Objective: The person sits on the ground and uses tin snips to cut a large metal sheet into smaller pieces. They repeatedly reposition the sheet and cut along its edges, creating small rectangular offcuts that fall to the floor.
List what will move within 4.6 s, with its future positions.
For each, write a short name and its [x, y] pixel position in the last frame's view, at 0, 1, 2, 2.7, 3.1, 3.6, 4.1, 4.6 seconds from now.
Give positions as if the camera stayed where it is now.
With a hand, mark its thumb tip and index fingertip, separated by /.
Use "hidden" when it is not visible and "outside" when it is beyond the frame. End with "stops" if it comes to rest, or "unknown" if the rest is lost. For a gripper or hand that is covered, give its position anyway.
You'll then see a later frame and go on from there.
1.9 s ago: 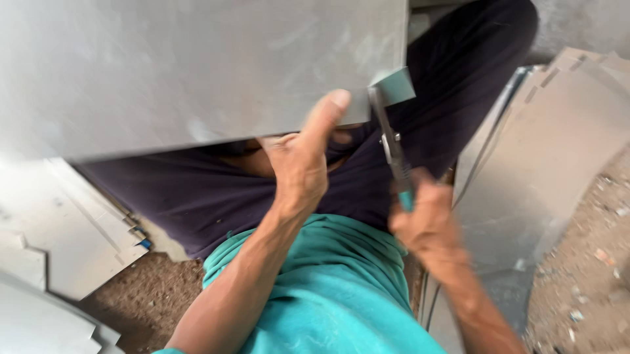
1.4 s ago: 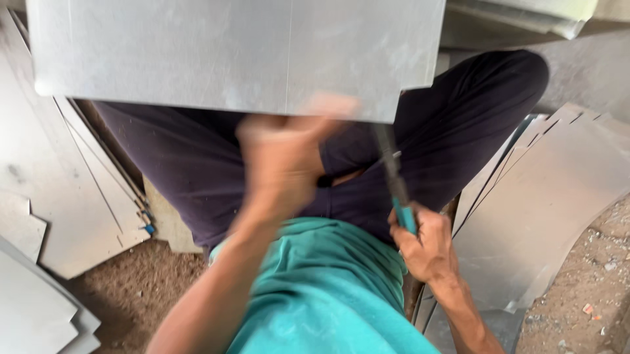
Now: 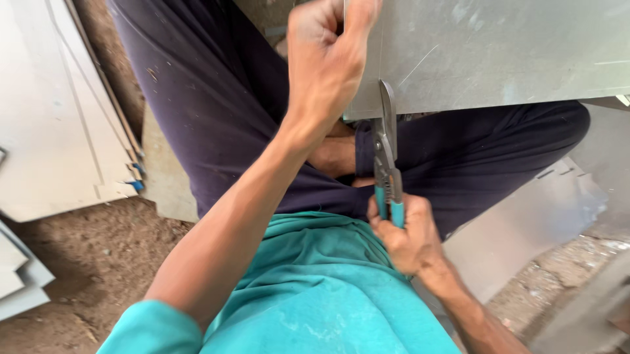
tin snips with teal handles: [386, 152] [467, 169] [430, 179] [360, 133] [368, 133] [423, 183] [456, 168] [457, 172]
dull grey metal sheet: [492, 49] [383, 45] [336, 27] [445, 31] [446, 28] [360, 20] [350, 46] [347, 45]
left hand: outside/[350, 52] [492, 118]/[489, 109] outside [321, 80]/[321, 83] [329, 67]/[321, 83] [377, 85]/[357, 132] [457, 126]/[453, 117] [467, 134]/[462, 127]
right hand: [380, 222]/[375, 222] [430, 221]/[421, 206] [417, 236]/[409, 232] [360, 220]/[338, 176] [363, 205]/[356, 204] [423, 251]/[401, 216] [422, 233]/[414, 192] [421, 207]/[416, 200]

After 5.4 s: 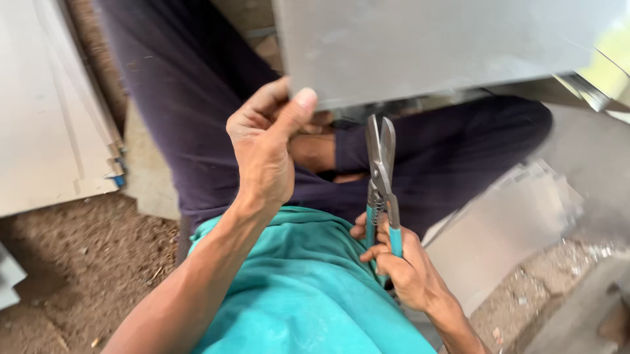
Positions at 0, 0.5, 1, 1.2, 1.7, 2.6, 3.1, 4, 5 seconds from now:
tin snips with teal handles: [381, 179] [356, 157] [373, 162] [424, 192] [445, 189] [455, 165] [424, 184] [238, 166] [337, 170]
dull grey metal sheet: [448, 41] [427, 45] [458, 55] [377, 35] [318, 48] [310, 48] [258, 4] hidden outside
left hand: [305, 108]/[309, 102] [309, 113]/[311, 106] [331, 13]/[332, 56] [393, 66]/[389, 95] [462, 112]/[457, 105] [461, 111]/[456, 101] [431, 133]/[420, 110] unknown
right hand: [383, 258]/[359, 223] [363, 237]/[342, 205] [380, 229]/[371, 222] [418, 257]/[400, 217] [422, 247]/[408, 206] [434, 209]/[436, 203] [406, 239]/[400, 232] [284, 229]/[271, 223] [343, 227]/[339, 216]

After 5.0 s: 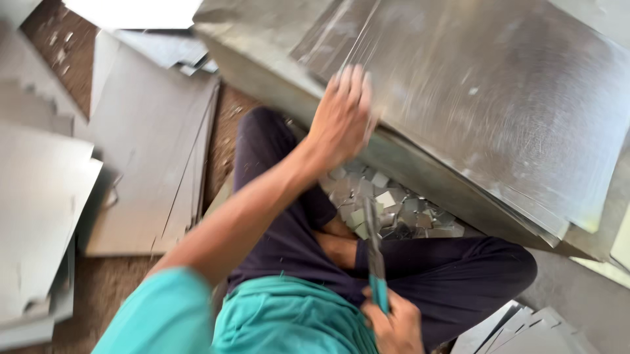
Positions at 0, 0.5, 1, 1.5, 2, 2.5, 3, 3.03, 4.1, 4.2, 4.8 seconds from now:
tin snips with teal handles: [375, 256] [421, 257] [395, 225] [400, 229] [425, 261] [446, 257] [447, 254] [449, 254] [385, 230] stops
shiny scratched metal sheet: [477, 93] [504, 126] [458, 139] [452, 143] [398, 133] [385, 152] [385, 153] [384, 151] [453, 163] [446, 160] [442, 160]
left hand: [378, 114]/[365, 77] [381, 177]/[382, 181] [375, 179]/[378, 178] [377, 176]/[377, 178] [384, 161]/[381, 186] [442, 213]/[441, 206] [448, 206]/[448, 199] [448, 202]/[446, 196] [362, 182]/[364, 182] [366, 177]/[368, 177] [382, 130]/[372, 151]
right hand: [371, 308]/[368, 298] [405, 309]/[396, 293] [385, 289]/[375, 253] [393, 283]/[385, 276] [429, 318]/[413, 287] [412, 300]/[411, 267] [415, 286]/[413, 280] [417, 285]/[418, 279] [372, 294]/[360, 259] [367, 284]/[359, 247] [373, 276]/[362, 266]

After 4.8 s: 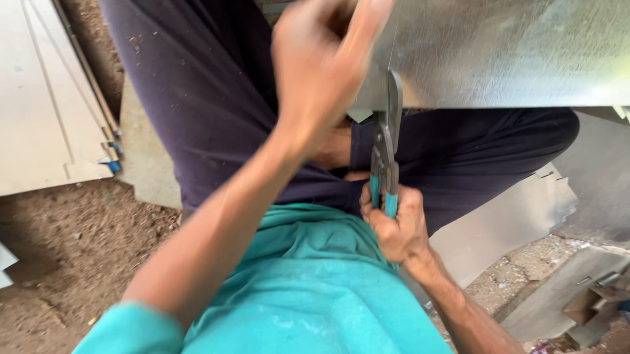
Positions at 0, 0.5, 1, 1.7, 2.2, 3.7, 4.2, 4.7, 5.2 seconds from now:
tin snips with teal handles: [386, 146] [467, 204] [468, 174] [455, 183] [401, 170] [442, 186] [455, 168] [458, 174] [412, 184]
shiny scratched metal sheet: [502, 51] [392, 35] [411, 54] [342, 23] [465, 27] [362, 18] [379, 44] [357, 18] [397, 30]
left hand: outside/[369, 44] [476, 127]/[470, 129] [497, 133]/[494, 125] [448, 141]/[447, 131] [255, 63]/[260, 51] [450, 117]/[447, 110] [466, 126]/[467, 113] [488, 100]/[477, 88] outside/[246, 15]
right hand: [376, 212]/[361, 201] [433, 258]/[422, 216] [436, 234]/[423, 210] [426, 235]/[422, 231] [403, 230]/[390, 216] [416, 246]/[404, 206] [426, 233]/[414, 208] [452, 226]/[449, 220] [403, 238]/[398, 237]

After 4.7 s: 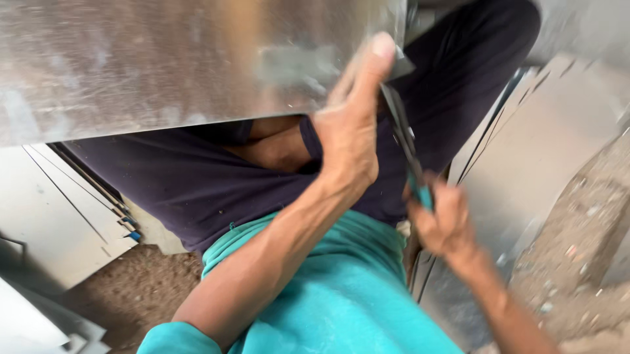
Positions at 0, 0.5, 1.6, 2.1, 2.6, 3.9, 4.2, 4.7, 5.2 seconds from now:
tin snips with teal handles: [407, 140] [365, 169] [321, 143] [416, 138] [433, 120] [384, 139] [403, 136] [280, 118] [330, 140]
shiny scratched metal sheet: [197, 59] [193, 73] [337, 52] [258, 47] [261, 54] outside outside outside outside
left hand: [367, 68]/[366, 54] [24, 114]/[45, 137] [199, 10]/[220, 43] [397, 72]/[397, 56] [412, 89]/[410, 71] [203, 90]/[207, 66] [171, 91]/[192, 87] outside outside
right hand: [419, 197]/[416, 191] [375, 226]/[373, 226] [335, 209]/[326, 199] [398, 219]/[383, 178] [411, 191]/[398, 180] [388, 211]/[373, 201] [413, 198]/[386, 185] [322, 212]/[291, 197] [345, 217]/[326, 201]

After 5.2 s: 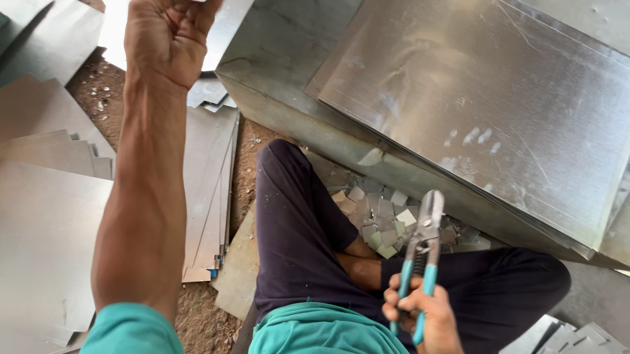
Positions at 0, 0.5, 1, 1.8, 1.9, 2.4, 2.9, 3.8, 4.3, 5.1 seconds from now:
tin snips with teal handles: [424, 241] [404, 255] [456, 284] [415, 240] [417, 245] [428, 254] [451, 269] [471, 269] [447, 292] [392, 217]
shiny scratched metal sheet: [202, 20] [192, 30] hidden hidden hidden hidden hidden hidden hidden hidden
shiny smudged metal sheet: [482, 108] [494, 93] [496, 114] [453, 146] [455, 149] [453, 146] [400, 151] [411, 141] [419, 132] [425, 148]
left hand: outside/[186, 1] [364, 113]/[358, 84] [392, 175]/[389, 171] [384, 192]/[390, 190] [384, 194]/[391, 192] [406, 133]/[393, 166] [451, 214]/[453, 210] [443, 175]/[440, 179] [310, 126]/[319, 137] [371, 177]/[372, 175]
right hand: [408, 300]/[394, 284] [394, 307]/[381, 300] [423, 323]/[415, 310] [415, 306]/[400, 276] [417, 308]/[403, 287] [423, 311]/[418, 307] [420, 320]/[413, 288] [476, 311]/[479, 307] [435, 334]/[426, 324] [381, 280]/[371, 249]

